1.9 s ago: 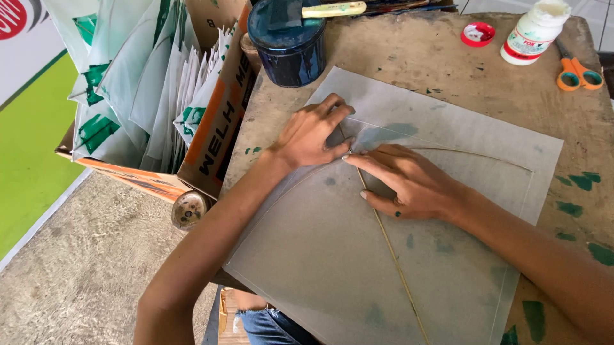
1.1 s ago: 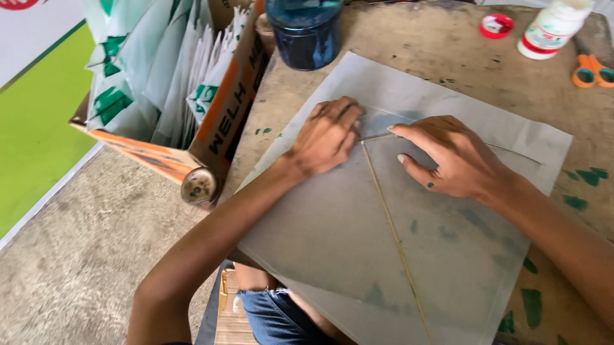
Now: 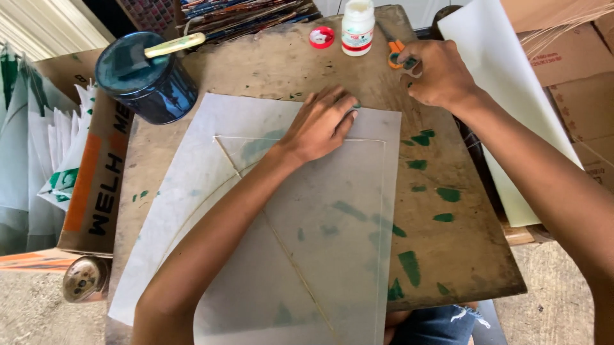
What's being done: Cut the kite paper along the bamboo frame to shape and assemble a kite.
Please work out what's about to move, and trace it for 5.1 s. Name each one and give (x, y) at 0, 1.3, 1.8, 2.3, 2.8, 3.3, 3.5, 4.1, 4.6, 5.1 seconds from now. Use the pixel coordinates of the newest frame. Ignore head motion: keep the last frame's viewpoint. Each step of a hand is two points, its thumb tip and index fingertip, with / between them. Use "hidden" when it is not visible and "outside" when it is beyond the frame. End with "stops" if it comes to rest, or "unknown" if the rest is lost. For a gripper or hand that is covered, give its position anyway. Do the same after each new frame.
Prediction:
orange-handled scissors: (395, 48) (390, 71) (366, 81) (354, 75) (363, 81) (368, 79) (367, 84) (370, 88) (362, 93) (371, 99)
left hand: (352, 113)/(351, 112) (337, 106)/(336, 90) (365, 72)/(358, 69) (343, 72)/(340, 57) (340, 111)/(341, 109) (344, 109)/(339, 104) (343, 105)/(336, 104) (327, 95)/(319, 92) (274, 88)/(264, 98) (280, 84)/(265, 99)
right hand: (408, 81)/(398, 62) (394, 70)/(395, 73) (373, 100)/(367, 72) (361, 101)/(357, 54) (370, 105)/(367, 65) (366, 103)/(366, 60) (367, 108)/(366, 63) (371, 116)/(367, 66) (364, 118)/(359, 70) (375, 125)/(367, 77)

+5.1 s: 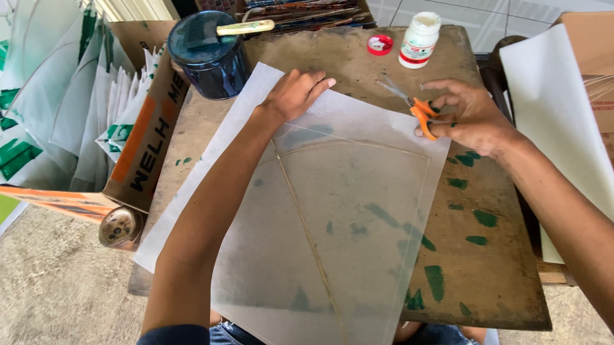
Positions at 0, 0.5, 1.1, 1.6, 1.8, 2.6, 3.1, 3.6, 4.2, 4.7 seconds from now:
orange-handled scissors: (419, 110) (424, 120) (411, 125) (404, 131) (406, 130) (433, 102) (461, 131) (484, 154) (486, 184) (462, 183)
white kite paper with bamboo frame: (302, 211) (303, 207) (288, 210) (282, 214) (281, 215) (287, 217) (284, 211) (290, 211) (284, 217) (287, 215)
left hand: (331, 81)/(312, 93) (346, 81)/(326, 92) (327, 82)/(313, 94) (318, 91)/(309, 98) (321, 90)/(308, 98) (407, 137)/(395, 133) (412, 147)/(407, 139) (420, 146)/(412, 144) (421, 146)/(403, 145) (427, 137)/(417, 143)
right hand: (419, 135)/(419, 89) (425, 147)/(423, 101) (413, 152)/(404, 108) (408, 160)/(396, 116) (408, 158)/(398, 116) (425, 125)/(425, 99) (471, 150)/(448, 151) (503, 168)/(470, 174) (491, 204)/(486, 211) (474, 206)/(462, 206)

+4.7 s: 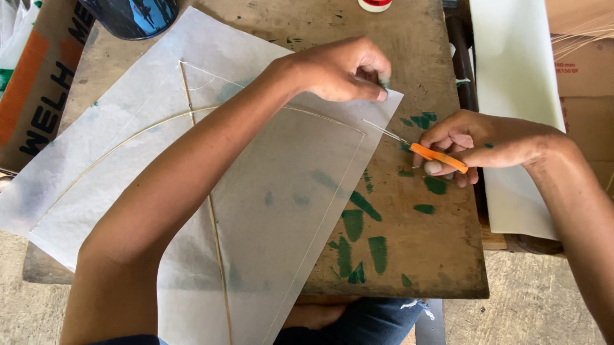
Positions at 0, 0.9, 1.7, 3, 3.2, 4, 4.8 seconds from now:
left hand: (385, 96)/(374, 102) (388, 100)/(374, 101) (372, 88)/(372, 83) (377, 100)/(375, 109) (373, 102)/(372, 112) (393, 103)/(385, 103) (398, 107)/(386, 104)
right hand: (429, 174)/(417, 174) (415, 166)/(421, 173) (419, 170)/(426, 177) (421, 168)/(425, 176) (419, 169)/(424, 177) (416, 173)/(418, 179) (420, 168)/(420, 175)

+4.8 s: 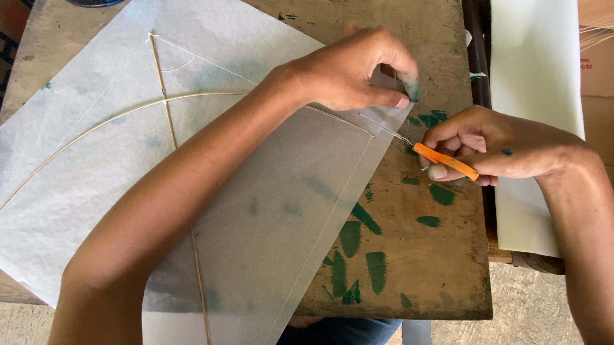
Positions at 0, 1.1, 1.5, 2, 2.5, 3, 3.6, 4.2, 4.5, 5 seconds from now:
left hand: (407, 105)/(395, 101) (407, 103)/(403, 101) (409, 102)/(406, 100) (410, 101)/(408, 102) (409, 100)/(408, 97) stops
right hand: (429, 177)/(426, 182) (433, 178)/(429, 181) (434, 179)/(429, 183) (435, 176)/(432, 180) (419, 166)/(427, 175) (424, 171)/(423, 175) (419, 165)/(429, 177) (426, 176)/(428, 182) (425, 171)/(426, 178) (419, 164)/(414, 166)

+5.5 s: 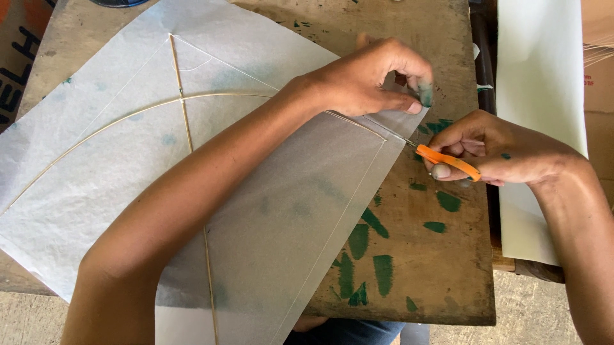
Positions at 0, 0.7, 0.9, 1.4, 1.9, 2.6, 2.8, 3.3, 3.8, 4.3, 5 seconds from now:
orange-handled scissors: (425, 151) (426, 152) (426, 152) (426, 153) (426, 153) (427, 155) (426, 154) (426, 153) (411, 144) stops
left hand: (421, 112)/(417, 107) (420, 111)/(417, 109) (421, 111)/(419, 108) (419, 111)/(418, 108) (418, 111)/(417, 109) (423, 88)/(378, 82) (411, 96)/(367, 89) (409, 92)/(377, 90) (411, 91)/(382, 92) (414, 96)/(384, 95) (413, 96)/(382, 93)
right hand: (431, 178)/(428, 185) (435, 181)/(432, 186) (435, 180)/(432, 188) (431, 183)/(436, 191) (434, 184)/(431, 189) (436, 185)/(433, 190) (438, 186)/(425, 184) (433, 183)/(430, 186) (409, 162)/(410, 174) (412, 160)/(415, 171) (413, 166)/(412, 172)

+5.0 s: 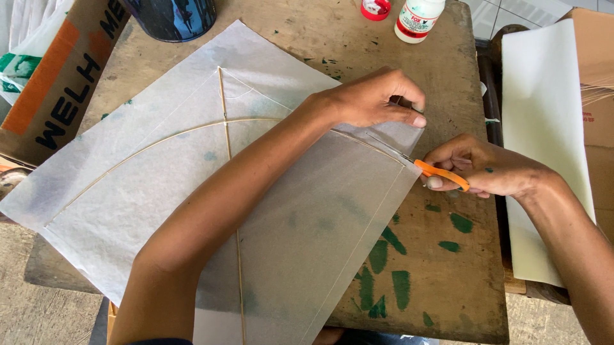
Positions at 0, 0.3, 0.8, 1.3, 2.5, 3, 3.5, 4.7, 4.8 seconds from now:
orange-handled scissors: (423, 166) (423, 166) (422, 168) (424, 168) (418, 162) (410, 158) (404, 155) stops
left hand: (427, 126)/(399, 122) (428, 125)/(398, 121) (427, 125)/(398, 121) (427, 126)/(399, 123) (411, 108)/(368, 86) stops
right hand: (426, 187)/(425, 194) (429, 189)/(425, 193) (427, 190)/(428, 198) (427, 193)/(429, 200) (422, 181)/(422, 191) (413, 176)/(421, 185) stops

